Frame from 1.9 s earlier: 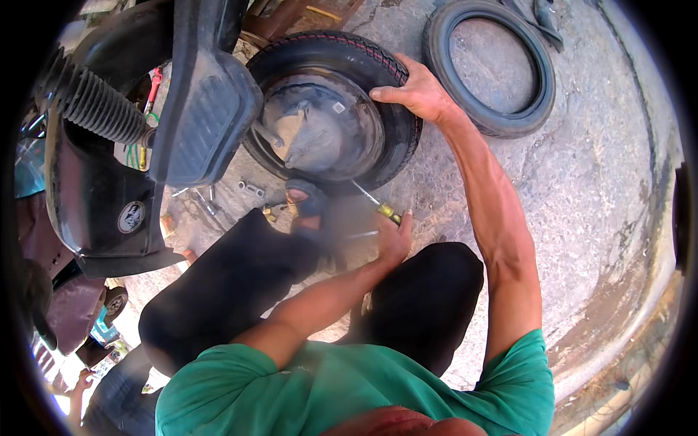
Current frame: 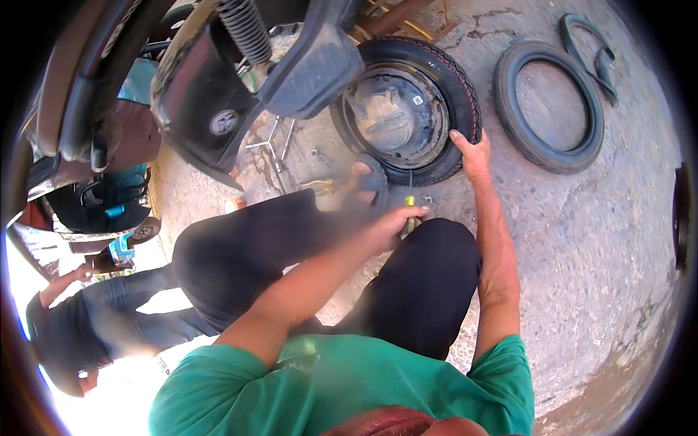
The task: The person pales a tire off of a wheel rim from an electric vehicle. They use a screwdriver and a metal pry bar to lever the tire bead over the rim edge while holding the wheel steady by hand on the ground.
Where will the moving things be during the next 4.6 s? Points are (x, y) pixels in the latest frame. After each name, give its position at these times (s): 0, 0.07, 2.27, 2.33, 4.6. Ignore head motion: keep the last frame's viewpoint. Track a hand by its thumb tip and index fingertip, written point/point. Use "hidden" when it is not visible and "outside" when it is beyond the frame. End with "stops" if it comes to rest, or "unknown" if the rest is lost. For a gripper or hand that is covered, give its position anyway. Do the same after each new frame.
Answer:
wheel with black red-striped tire: (404, 111) (400, 111) (418, 103) (416, 104) (405, 109)
yellow and black screwdriver: (410, 202) (405, 204) (450, 204) (438, 202) (478, 137)
left hand: (427, 211)/(428, 220) (420, 207)/(420, 218) (463, 216)/(467, 216) (446, 203)/(451, 199) (354, 130)/(357, 116)
right hand: (450, 132)/(459, 122) (451, 130)/(460, 121) (460, 86)/(471, 74) (458, 86)/(470, 73) (451, 70)/(453, 73)

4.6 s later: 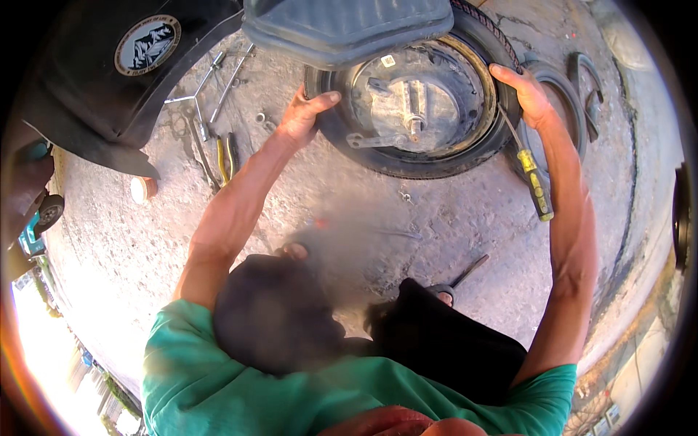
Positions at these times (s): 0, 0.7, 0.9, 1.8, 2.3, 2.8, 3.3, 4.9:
wheel with black red-striped tire: (413, 87) (413, 93) (410, 90) (431, 92) (415, 86) (419, 87) (415, 86) (431, 87)
yellow and black screwdriver: (528, 165) (528, 165) (528, 165) (528, 165) (528, 165) (528, 165) (543, 139) (458, 128)
left hand: (336, 97)/(333, 77) (328, 66)/(327, 42) (324, 64)/(324, 43) (333, 96)/(331, 67) (321, 115)/(298, 98) (488, 214)/(433, 174) (538, 117)/(536, 134) (446, 139)/(423, 126)
right hand: (494, 68)/(481, 67) (493, 68)/(481, 60) (488, 72)/(484, 66) (487, 68)/(484, 59) (476, 58)/(468, 55) (468, 56)/(461, 57) (467, 64)/(467, 62) (481, 64)/(476, 55)

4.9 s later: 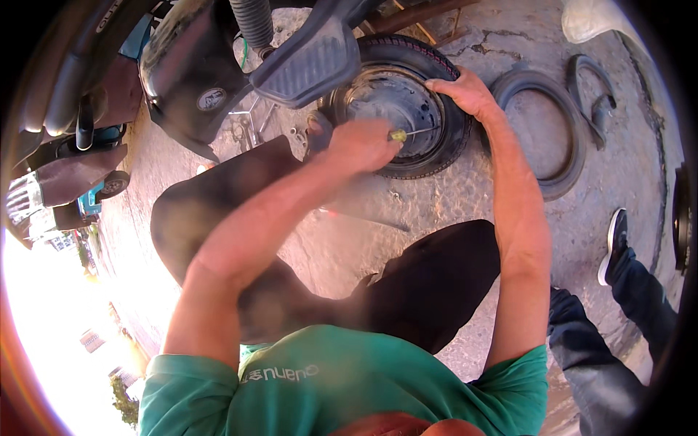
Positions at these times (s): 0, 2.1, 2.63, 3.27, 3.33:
yellow and black screwdriver: (399, 135) (406, 108) (417, 134) (444, 175) (433, 174)
left hand: (396, 144)/(385, 137) (404, 117)/(398, 101) (412, 140)/(398, 136) (461, 176)/(455, 184) (445, 181)/(436, 184)

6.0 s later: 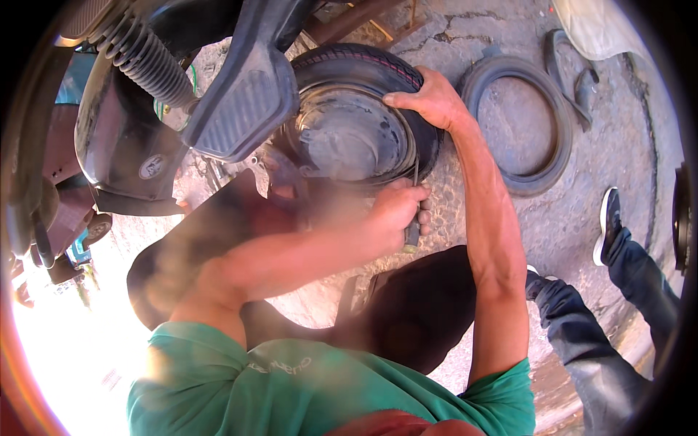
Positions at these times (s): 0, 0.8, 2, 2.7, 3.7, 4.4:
yellow and black screwdriver: (414, 198) (444, 199) (421, 191) (421, 203) (419, 201) (384, 213)
left hand: (427, 190)/(423, 194) (451, 178)/(454, 190) (436, 184)/(433, 194) (437, 193)/(433, 209) (436, 205)/(432, 220) (395, 233)/(387, 221)
right hand: (387, 100)/(399, 80) (387, 99)/(396, 81) (411, 119)/(428, 113) (399, 108)/(431, 97) (401, 108)/(427, 100) (399, 107)/(425, 99)

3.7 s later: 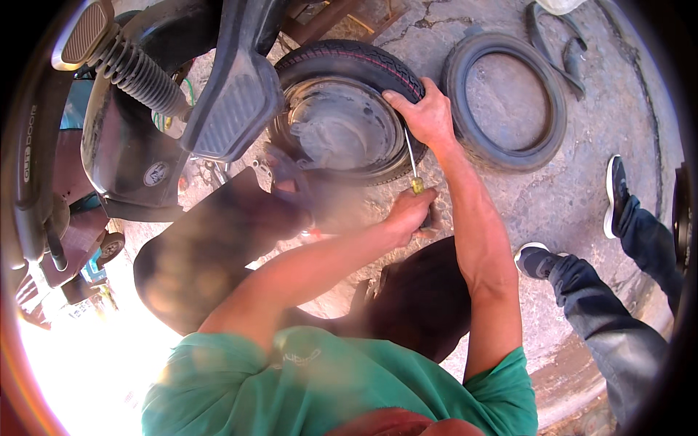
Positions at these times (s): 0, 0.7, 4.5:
yellow and black screwdriver: (418, 185) (387, 203) hidden
left hand: (435, 187)/(433, 203) (400, 221)/(391, 210) (360, 173)/(366, 162)

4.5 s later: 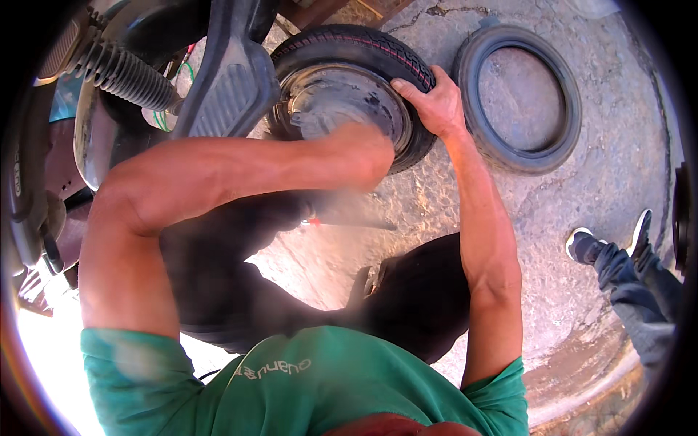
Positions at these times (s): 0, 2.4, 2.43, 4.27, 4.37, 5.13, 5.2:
left hand: (363, 167)/(370, 155) (403, 221)/(400, 207) (401, 210)/(398, 195) (368, 68)/(371, 31) (363, 142)/(379, 108) (271, 99)/(273, 98) (271, 99)/(273, 98)
right hand: (395, 84)/(425, 73) (380, 74)/(409, 59) (379, 73)/(407, 58) (395, 84)/(422, 79) (405, 84)/(429, 81) (402, 86)/(434, 79) (402, 87)/(436, 78)

